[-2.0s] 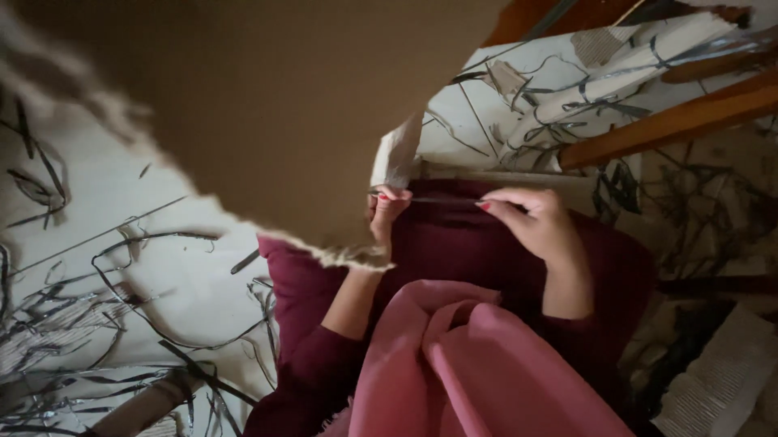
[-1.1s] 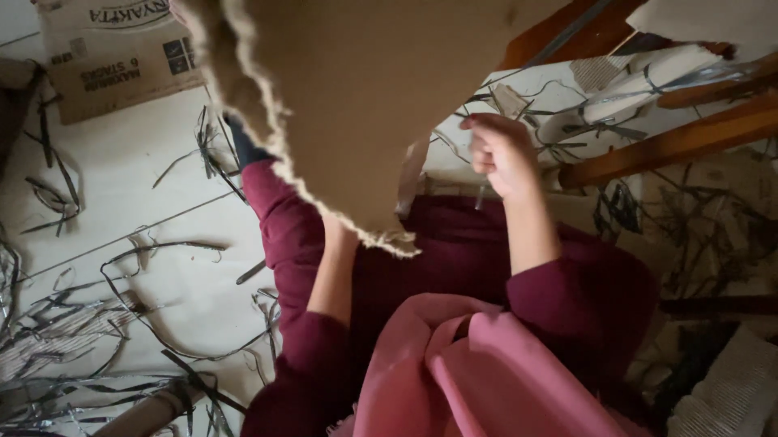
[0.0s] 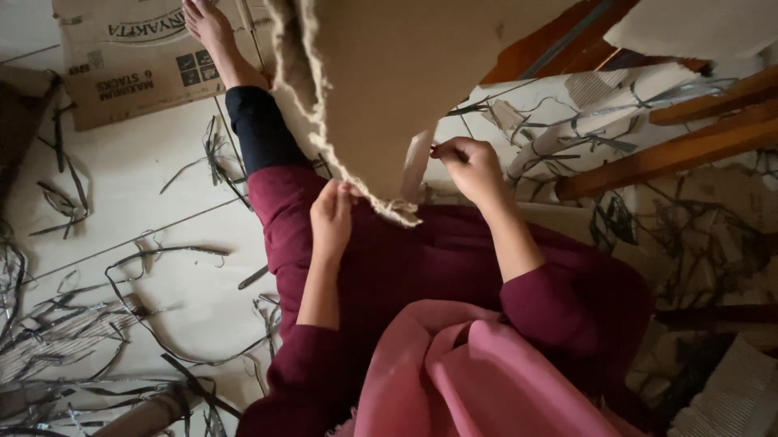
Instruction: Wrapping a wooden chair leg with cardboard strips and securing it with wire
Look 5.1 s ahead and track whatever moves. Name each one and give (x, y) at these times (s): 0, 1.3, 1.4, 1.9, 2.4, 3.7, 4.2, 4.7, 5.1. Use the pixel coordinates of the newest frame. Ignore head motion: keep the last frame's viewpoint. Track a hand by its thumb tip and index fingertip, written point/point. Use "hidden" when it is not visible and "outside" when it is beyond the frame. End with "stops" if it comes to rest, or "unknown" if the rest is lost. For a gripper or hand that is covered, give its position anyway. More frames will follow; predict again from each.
thin gray tying strip: (433, 151) (452, 164) (450, 161) (418, 201) hidden (399, 208) (421, 201) (451, 181) (456, 157)
left hand: (345, 187)/(355, 196) (412, 184)/(431, 165) (412, 178)/(434, 156) (401, 177)/(409, 162) (382, 187)/(376, 182) (391, 204)/(382, 210) (420, 202)/(419, 214) (416, 186)/(410, 161) (412, 176)/(411, 155)
right hand: (437, 151)/(431, 152) (469, 185)/(462, 183) (469, 182)/(460, 184) (436, 197)/(424, 206) (441, 168)/(423, 173) (423, 170)/(416, 158) (447, 168)/(454, 168) (430, 161)/(440, 181) (436, 149)/(455, 161)

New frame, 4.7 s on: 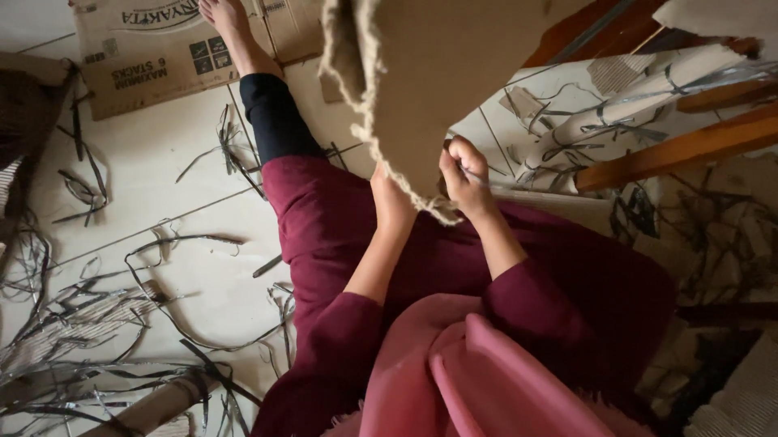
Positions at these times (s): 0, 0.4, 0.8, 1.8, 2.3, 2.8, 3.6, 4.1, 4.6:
thin gray tying strip: (464, 170) (470, 144) (451, 142) (455, 153) (449, 158) (444, 166) (445, 157) stops
left hand: (429, 174)/(423, 149) (424, 165)/(423, 142) (433, 160)/(436, 139) (444, 148)/(452, 140) (438, 165)/(454, 155) (432, 156)/(453, 149) (444, 164)/(453, 160) (451, 167)/(451, 161) (446, 171)/(450, 170)
right hand: (443, 148)/(453, 169) (449, 136)/(469, 149) (462, 132)/(473, 154) (479, 164)/(458, 171) (456, 154)/(454, 142) (447, 164)/(449, 153) (442, 145)/(442, 138) (443, 145)/(442, 135) (449, 152)/(443, 134)

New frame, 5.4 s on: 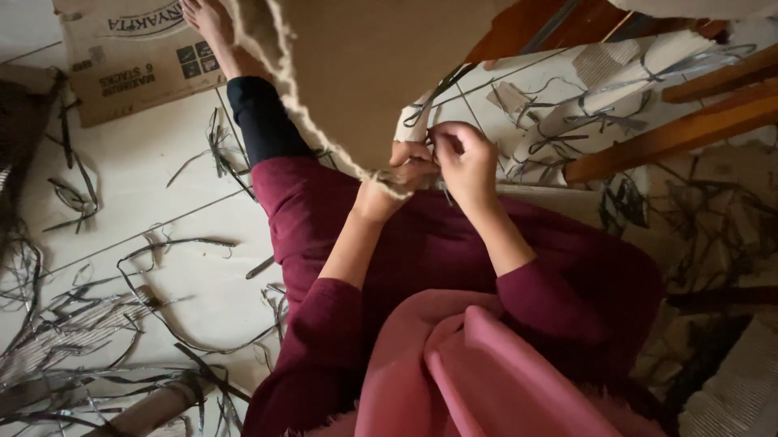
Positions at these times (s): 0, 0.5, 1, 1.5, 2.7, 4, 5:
thin gray tying strip: (432, 152) (444, 144) (418, 165) (410, 148) (420, 154) (410, 146) (408, 143)
left hand: (426, 165)/(433, 168) (423, 159)/(418, 154) (405, 145)/(397, 135) (398, 155)/(376, 135) (419, 155)/(418, 147) (407, 150)/(379, 138) (410, 161)/(378, 141)
right hand: (441, 136)/(437, 129) (458, 143)/(452, 148) (438, 163)/(432, 172) (435, 147)/(431, 154) (419, 158)/(422, 161) (420, 143)/(416, 145) (425, 148)/(416, 141)

